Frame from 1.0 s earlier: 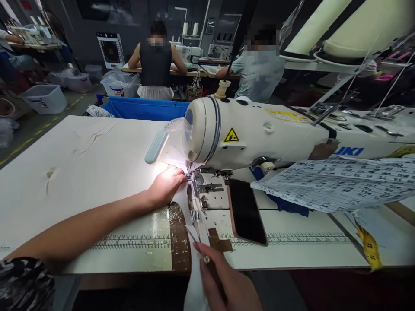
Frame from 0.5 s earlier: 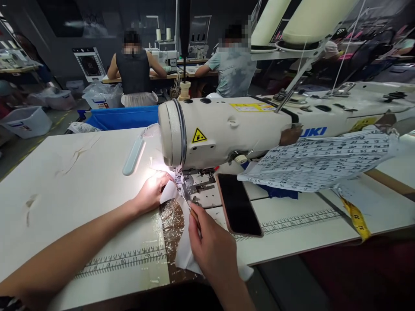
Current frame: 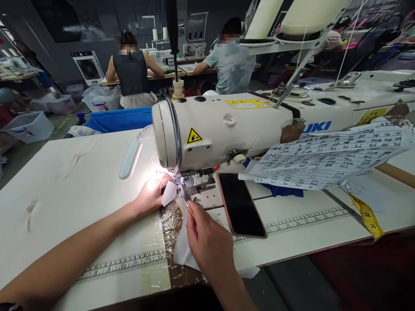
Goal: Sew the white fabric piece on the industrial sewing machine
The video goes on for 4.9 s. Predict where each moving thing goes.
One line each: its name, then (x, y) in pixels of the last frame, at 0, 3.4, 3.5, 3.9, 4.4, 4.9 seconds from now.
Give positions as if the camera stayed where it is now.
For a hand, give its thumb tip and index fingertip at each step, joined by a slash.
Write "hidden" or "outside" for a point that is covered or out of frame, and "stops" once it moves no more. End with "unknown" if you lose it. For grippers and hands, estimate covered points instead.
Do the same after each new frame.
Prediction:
white fabric piece: (184, 226) (190, 249) (190, 247) (187, 243) (182, 236) (182, 233)
wooden-handled awl: (190, 210) hidden (211, 242) (205, 233) (197, 217) (197, 214)
left hand: (175, 189)/(174, 192) (170, 199)/(178, 200) (171, 198)/(177, 198) stops

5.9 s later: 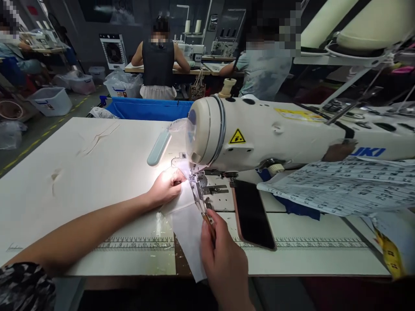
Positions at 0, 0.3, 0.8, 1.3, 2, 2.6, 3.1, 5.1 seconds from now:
white fabric piece: (187, 218) (186, 213) (186, 212) (188, 217) (186, 215) (186, 215) (186, 215) (194, 238)
wooden-handled awl: (207, 218) (205, 210) (205, 208) (204, 207) (205, 205) (205, 206) (206, 207) hidden
right hand: (207, 225)/(206, 212) (210, 213)/(203, 203) stops

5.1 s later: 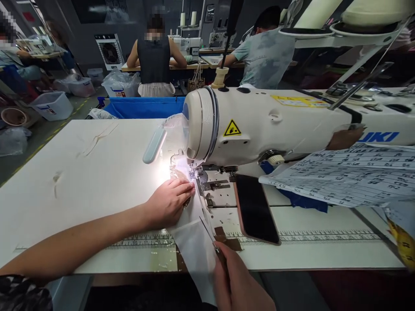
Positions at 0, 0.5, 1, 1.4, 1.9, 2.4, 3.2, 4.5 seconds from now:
white fabric piece: (195, 235) (194, 230) (195, 222) (190, 213) (182, 204) (183, 196) (170, 173) (168, 169)
wooden-handled awl: hidden (215, 239) (211, 234) (207, 229) (201, 216) (203, 220) (228, 231) (196, 218)
left hand: (184, 201)/(197, 193) (189, 205)/(196, 188) (190, 212)/(197, 193) (190, 214)/(196, 195) (187, 199)/(193, 187) (190, 206)/(195, 198) (192, 209)/(195, 198) (190, 198)/(186, 200)

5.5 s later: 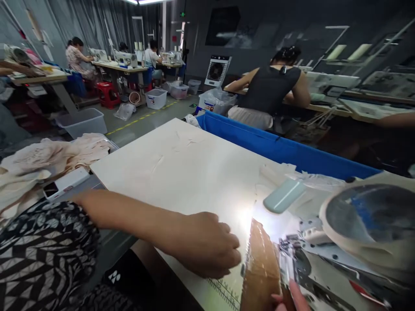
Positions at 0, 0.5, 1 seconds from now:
white fabric piece: (170, 157) (170, 157) (201, 202)
left hand: (225, 265)/(220, 255) (145, 184)/(143, 190) (207, 235)/(213, 238)

